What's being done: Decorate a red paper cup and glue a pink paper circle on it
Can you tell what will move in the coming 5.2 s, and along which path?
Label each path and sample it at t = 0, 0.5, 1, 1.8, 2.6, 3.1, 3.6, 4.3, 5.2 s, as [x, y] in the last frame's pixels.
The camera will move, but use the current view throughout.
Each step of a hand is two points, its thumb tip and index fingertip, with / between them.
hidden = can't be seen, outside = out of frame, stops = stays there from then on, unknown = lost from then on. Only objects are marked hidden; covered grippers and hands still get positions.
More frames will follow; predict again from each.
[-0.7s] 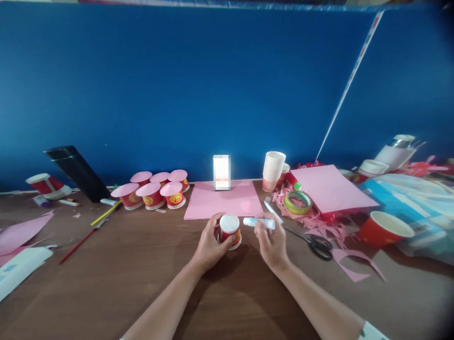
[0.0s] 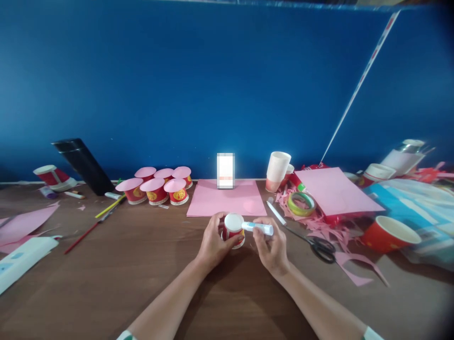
white and blue glue tube: [258, 228] [254, 230] [254, 231] [254, 230] [260, 226] [259, 224] [263, 223] [261, 220] [265, 219]
right hand: [256, 230]/[255, 226] [251, 233]/[250, 228] [251, 233]/[249, 228] [251, 231]/[251, 229] [258, 226]/[258, 225] [256, 225]/[256, 224] [262, 222]/[261, 223] [261, 219]/[260, 221] [267, 216]/[265, 220]

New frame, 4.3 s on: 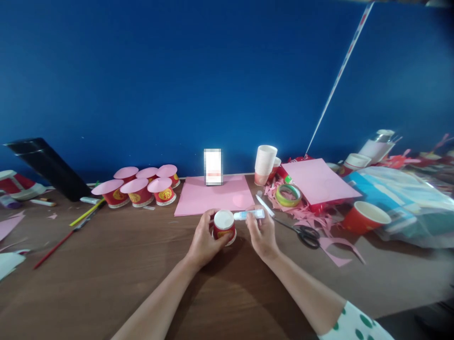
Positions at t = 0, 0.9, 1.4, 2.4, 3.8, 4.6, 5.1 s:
white and blue glue tube: [249, 214] [253, 212] [246, 217] [246, 210] [247, 222] stops
right hand: [249, 213]/[248, 215] [254, 209]/[253, 213] [246, 216]/[244, 215] [252, 204]/[253, 214] [242, 225]/[242, 222] stops

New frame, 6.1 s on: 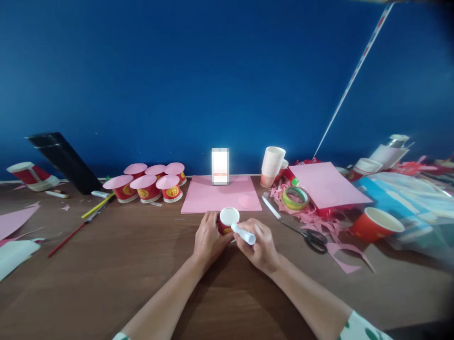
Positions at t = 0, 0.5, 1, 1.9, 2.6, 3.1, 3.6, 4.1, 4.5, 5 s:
white and blue glue tube: [244, 233] [240, 236] [256, 221] [253, 222] [254, 221] [257, 220] [260, 212] [254, 220] [265, 227] [270, 228]
left hand: [230, 229]/[224, 220] [228, 229]/[223, 221] [234, 228]/[226, 210] [236, 231]/[227, 211] [235, 231]/[228, 213] [236, 231]/[229, 213] [233, 231]/[227, 211] [233, 232]/[227, 213] [234, 234]/[229, 214] [230, 230]/[223, 206]
right hand: [238, 236]/[236, 230] [236, 239]/[233, 233] [253, 223]/[254, 217] [250, 224]/[251, 221] [250, 224]/[251, 221] [252, 221]/[254, 220] [255, 213]/[259, 212] [252, 217]/[253, 214] [266, 226]/[265, 222] [260, 207]/[259, 200]

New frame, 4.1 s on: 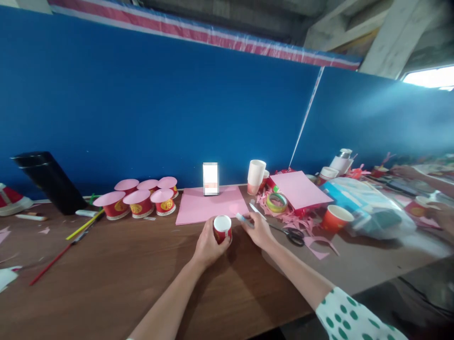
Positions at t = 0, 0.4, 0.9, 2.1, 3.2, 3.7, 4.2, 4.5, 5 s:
red paper cup with gold emblem: [223, 230] [224, 232] [224, 232] [224, 232] [225, 234] [219, 240] stops
white and blue glue tube: [245, 221] [254, 227] [258, 227] stops
pink paper circle: [236, 208] [236, 208] [236, 208] [242, 201] [207, 198] [214, 209] [217, 217] [218, 222] [218, 228]
left hand: [227, 236]/[221, 219] [229, 237]/[223, 220] [226, 233]/[217, 213] [230, 239]/[214, 212] [195, 206]/[193, 207] [201, 210]/[200, 211] [205, 214]/[204, 215] [208, 215]/[205, 219] [212, 220]/[204, 227]
right hand: [243, 221]/[244, 219] [255, 229]/[254, 225] [249, 212]/[248, 206] [242, 204]/[246, 191] [233, 236]/[243, 208] [232, 236]/[232, 225] [229, 214]/[230, 209] [231, 215]/[232, 210] [230, 219]/[231, 214]

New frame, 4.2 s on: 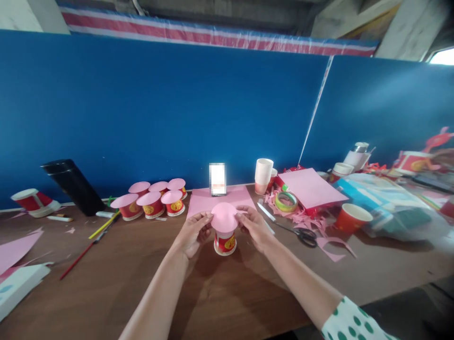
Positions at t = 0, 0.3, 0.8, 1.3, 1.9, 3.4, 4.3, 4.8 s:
pink paper circle: [224, 217] [225, 222] [226, 228] [226, 231] stops
left hand: [213, 214]/[211, 215] [215, 215]/[212, 219] [220, 220]/[212, 227] [221, 222]/[212, 230] [222, 225]/[212, 230] [229, 235]/[224, 223] [219, 223]/[220, 226] [224, 220]/[221, 225]
right hand: [236, 214]/[238, 209] [238, 215]/[239, 210] [238, 219]/[238, 214] [238, 220]/[239, 215] [238, 220]/[238, 216] [230, 236]/[232, 216] [237, 222]/[234, 216] [233, 219]/[231, 215]

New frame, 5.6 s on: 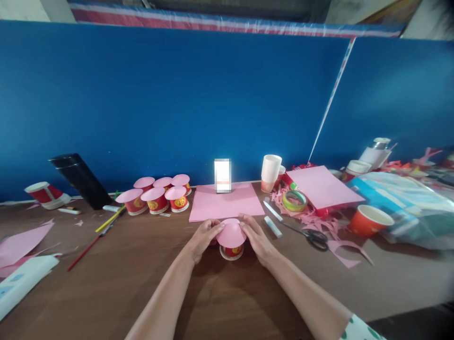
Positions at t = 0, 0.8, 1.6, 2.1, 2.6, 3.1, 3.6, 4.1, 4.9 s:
red paper cup with gold emblem: [231, 244] [231, 244] [231, 244] [231, 244] [169, 235] [123, 228] [118, 222] stops
pink paper circle: [231, 232] [230, 233] [229, 233] [230, 233] [170, 227] [117, 222] [114, 214] stops
left hand: [225, 223]/[222, 226] [222, 232]/[222, 226] [224, 236]/[225, 226] [219, 255]/[223, 223] unknown
right hand: [241, 222]/[239, 216] [240, 235]/[235, 217] [234, 240]/[233, 216] [251, 215]/[244, 212] [249, 218]/[245, 216] stops

